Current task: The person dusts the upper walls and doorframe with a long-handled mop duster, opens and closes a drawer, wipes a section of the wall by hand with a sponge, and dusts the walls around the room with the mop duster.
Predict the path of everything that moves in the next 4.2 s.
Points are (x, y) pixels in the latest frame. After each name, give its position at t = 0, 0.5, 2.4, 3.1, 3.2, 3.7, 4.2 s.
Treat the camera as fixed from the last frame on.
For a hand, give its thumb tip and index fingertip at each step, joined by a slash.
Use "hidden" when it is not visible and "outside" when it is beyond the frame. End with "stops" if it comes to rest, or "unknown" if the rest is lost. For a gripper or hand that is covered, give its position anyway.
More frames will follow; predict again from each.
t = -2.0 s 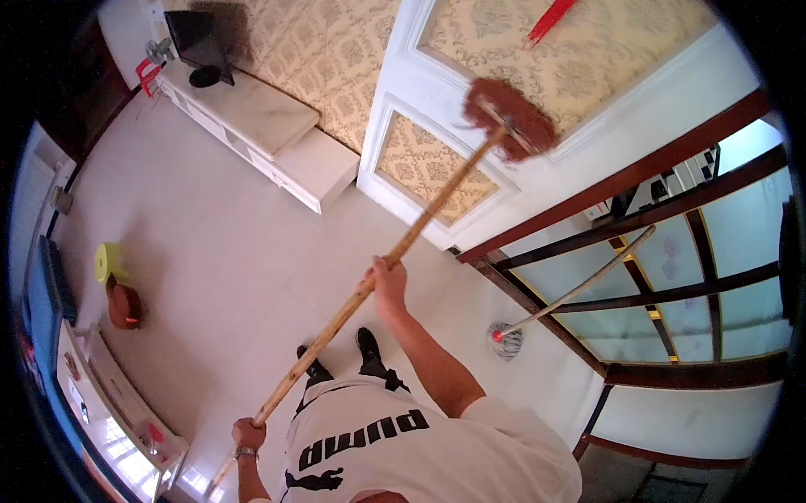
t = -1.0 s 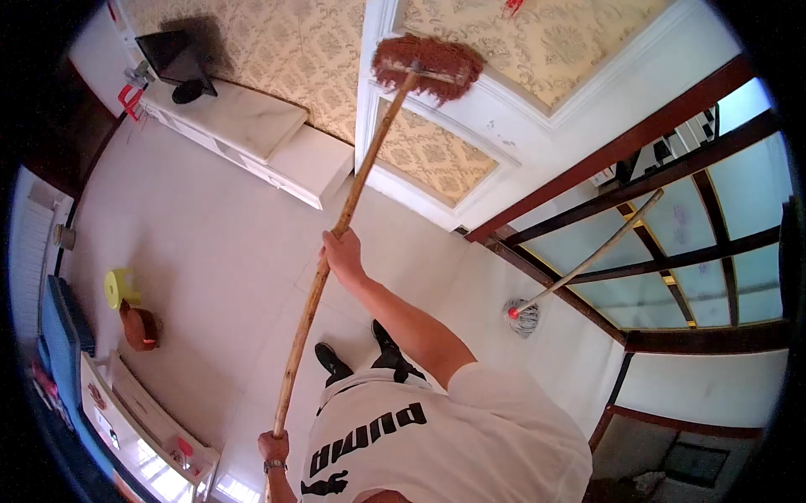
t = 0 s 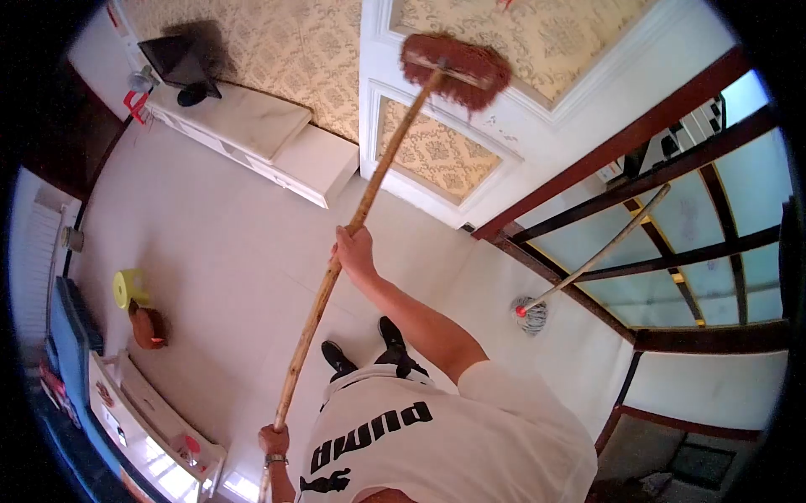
brown mop duster with long wooden handle: (359, 218) (401, 212) (481, 183) (359, 264) (347, 258) (346, 202) (335, 185)
left hand: (283, 425)/(278, 431) (288, 412)/(283, 420) (287, 403)/(287, 401) (265, 442)/(262, 444) (264, 446)/(260, 448) (256, 401)/(249, 406) (239, 377)/(233, 383)
right hand: (339, 229)/(343, 236) (378, 223)/(381, 228) (418, 227)/(419, 221) (305, 312)/(312, 312) (296, 307)/(303, 307) (307, 221)/(315, 223) (294, 200)/(301, 200)

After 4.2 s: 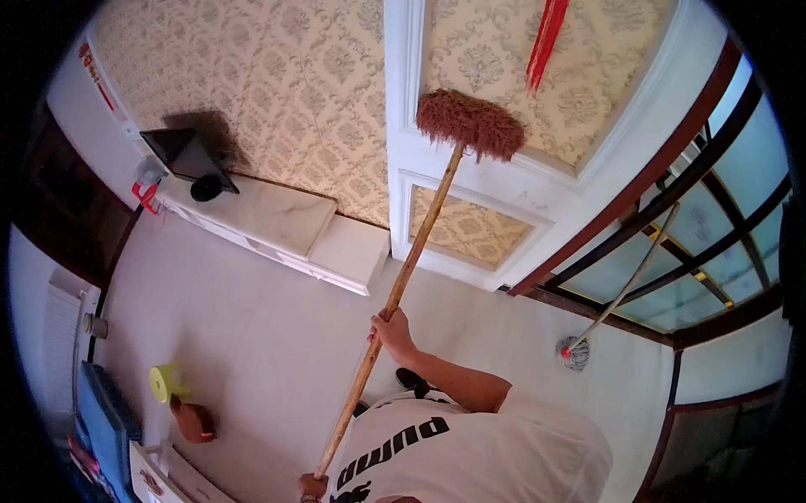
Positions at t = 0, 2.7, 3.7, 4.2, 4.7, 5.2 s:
brown mop duster with long wooden handle: (398, 289) (373, 53) (441, 7) (475, 9) (445, 60) (407, 179)
left hand: (325, 473)/(318, 479) (340, 392)/(339, 397) (389, 302)/(383, 302) (400, 308)/(392, 313) (385, 337)/(378, 341) (356, 387)/(350, 388)
right hand: (374, 317)/(380, 317) (319, 50)/(296, 60) (388, 26)/(400, 41) (426, 21)/(438, 34) (387, 103)/(401, 106) (331, 245)/(340, 244)

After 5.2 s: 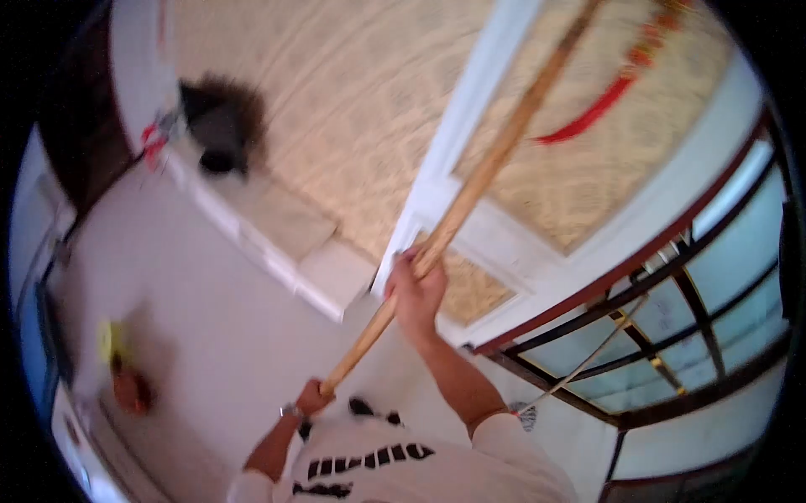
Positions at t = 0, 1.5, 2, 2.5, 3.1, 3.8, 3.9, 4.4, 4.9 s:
brown mop duster with long wooden handle: (451, 224) (410, 303) (472, 295) (566, 279) (606, 159) (600, 137) (599, 138) (602, 135) (583, 158)
left hand: (337, 399)/(328, 398) (286, 462)/(281, 463) unknown
right hand: (399, 258)/(407, 259) (343, 324)/(345, 340) unknown

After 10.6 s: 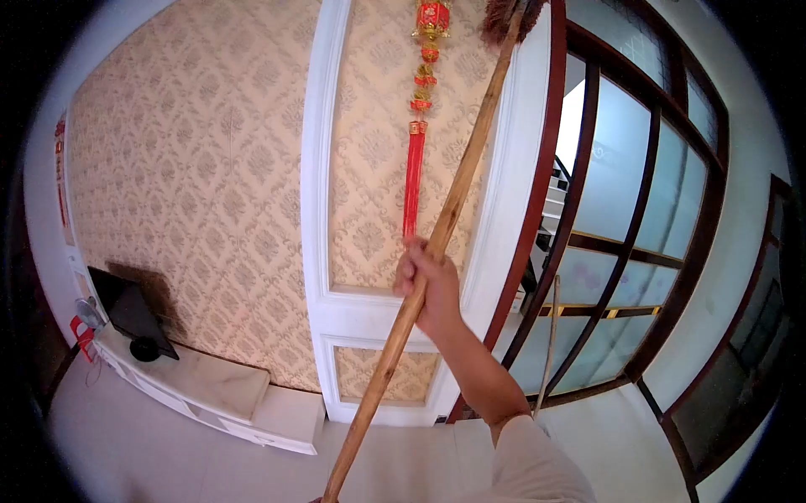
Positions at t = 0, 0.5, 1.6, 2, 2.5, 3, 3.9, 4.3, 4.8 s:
brown mop duster with long wooden handle: (445, 229) (447, 195) (423, 168) (382, 165) (387, 172) (443, 175) (369, 174) (322, 170) (269, 170)
left hand: (333, 501)/outside (360, 470)/(353, 474) (359, 454)/(355, 462) (338, 464)/(336, 472) (351, 475)/(349, 481) (356, 461)/(354, 467) (345, 479)/(345, 482) (330, 479)/(329, 487) (289, 485)/(287, 493)
right hand: (413, 249)/(408, 243) (414, 220)/(415, 217) (423, 97)/(424, 101) (379, 90)/(385, 94) (385, 97)/(387, 100) (448, 99)/(453, 106) (360, 91)/(366, 93) (310, 94)/(316, 97) (265, 94)/(270, 95)

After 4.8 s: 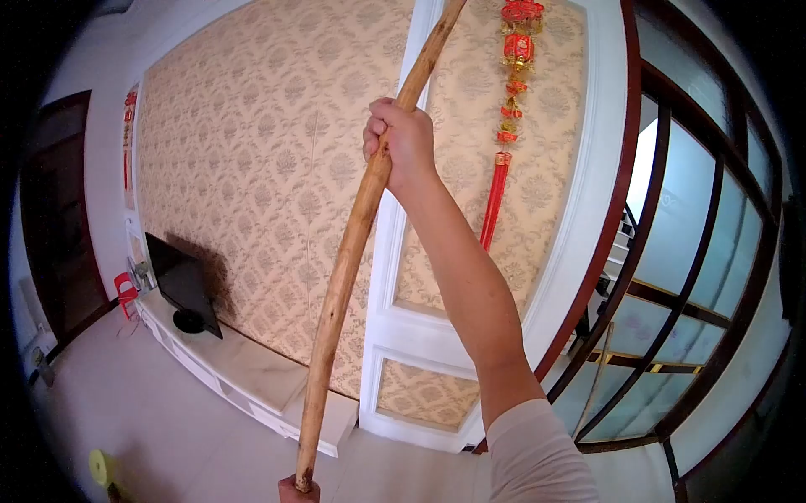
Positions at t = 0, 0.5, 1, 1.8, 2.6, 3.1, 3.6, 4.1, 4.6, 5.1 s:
brown mop duster with long wooden handle: (373, 182) (328, 182) (373, 196) (351, 195) (356, 218) (350, 201) (356, 225) (353, 201) (340, 249) (331, 287)
left hand: (315, 482)/(311, 489) (306, 494)/(305, 502) outside (316, 496)/(315, 502) (340, 495)/(332, 501) outside outside outside unknown
right hand: (377, 108)/(381, 109) (330, 99)/(335, 99) (371, 117)/(374, 117) (349, 119)/(354, 118) (348, 160)/(356, 160) (326, 220)/(336, 220) (319, 254)/(329, 248) (322, 226)/(333, 222) unknown

